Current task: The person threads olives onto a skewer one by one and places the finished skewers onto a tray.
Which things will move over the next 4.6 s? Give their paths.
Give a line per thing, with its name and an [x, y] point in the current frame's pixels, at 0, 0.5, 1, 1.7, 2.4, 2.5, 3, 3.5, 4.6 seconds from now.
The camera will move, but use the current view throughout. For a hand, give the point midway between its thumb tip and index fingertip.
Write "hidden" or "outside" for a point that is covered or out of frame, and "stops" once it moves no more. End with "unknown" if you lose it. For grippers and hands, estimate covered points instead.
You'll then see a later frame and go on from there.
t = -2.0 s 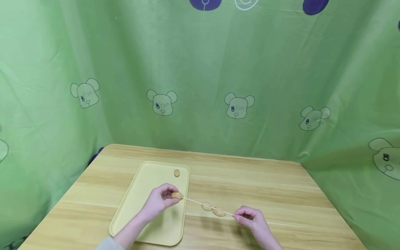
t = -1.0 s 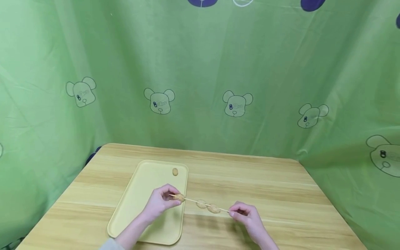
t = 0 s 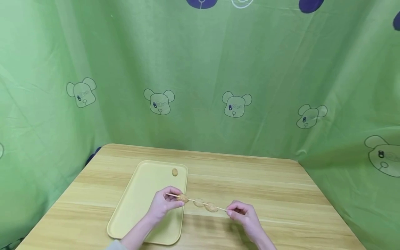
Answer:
wooden skewer with olives: [205, 204] [203, 205] [202, 206] [204, 204] [218, 199] [219, 198] [222, 198] [222, 198] [227, 199]
yellow-brown olive: [183, 199] [185, 201] [184, 201] [186, 197] [199, 193] [202, 192] [205, 192] [204, 191] [209, 192]
left hand: [193, 197] [194, 200] [194, 200] [195, 195] [171, 170] [170, 168] [176, 166] [182, 169] [189, 172]
right hand: [236, 210] [235, 211] [233, 212] [234, 210] [248, 208] [249, 207] [252, 208] [252, 209] [257, 210]

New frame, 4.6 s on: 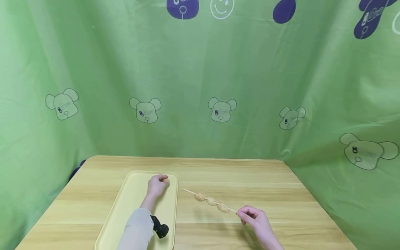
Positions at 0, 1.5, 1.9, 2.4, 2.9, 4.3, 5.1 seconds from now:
wooden skewer with olives: [217, 203] [217, 200] [215, 199] [212, 200] [211, 200] [210, 203] [208, 204]
yellow-brown olive: [199, 197] [200, 193] [198, 193] [194, 193] [194, 195] [192, 199] [190, 200]
yellow-brown olive: [167, 181] [171, 176] [172, 178] [171, 183] [171, 186] [172, 190] [174, 194]
left hand: [179, 178] [184, 174] [185, 177] [184, 182] [184, 184] [184, 190] [186, 193]
right hand: [247, 211] [246, 209] [244, 208] [241, 208] [240, 209] [239, 210] [237, 209]

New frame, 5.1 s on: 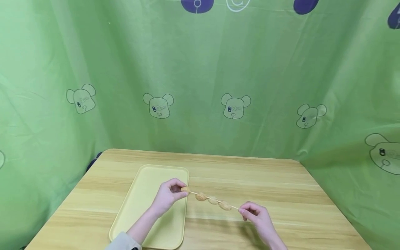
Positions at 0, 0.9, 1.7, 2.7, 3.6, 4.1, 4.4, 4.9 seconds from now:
wooden skewer with olives: [219, 202] [215, 202] [211, 204] [190, 208] [176, 194] [159, 196] [158, 195] [155, 196]
yellow-brown olive: [201, 197] [198, 198] [194, 197] [176, 195] [166, 180] [152, 183] [153, 183] [155, 182]
yellow-brown olive: [185, 190] [186, 192] [183, 191] [170, 186] [162, 172] [149, 176] [151, 175] [155, 174]
left hand: [197, 190] [197, 191] [195, 190] [178, 180] [146, 190] [125, 207] [130, 219] [131, 226]
right hand: [248, 209] [245, 209] [242, 210] [217, 224] [197, 213] [178, 213] [172, 213] [164, 212]

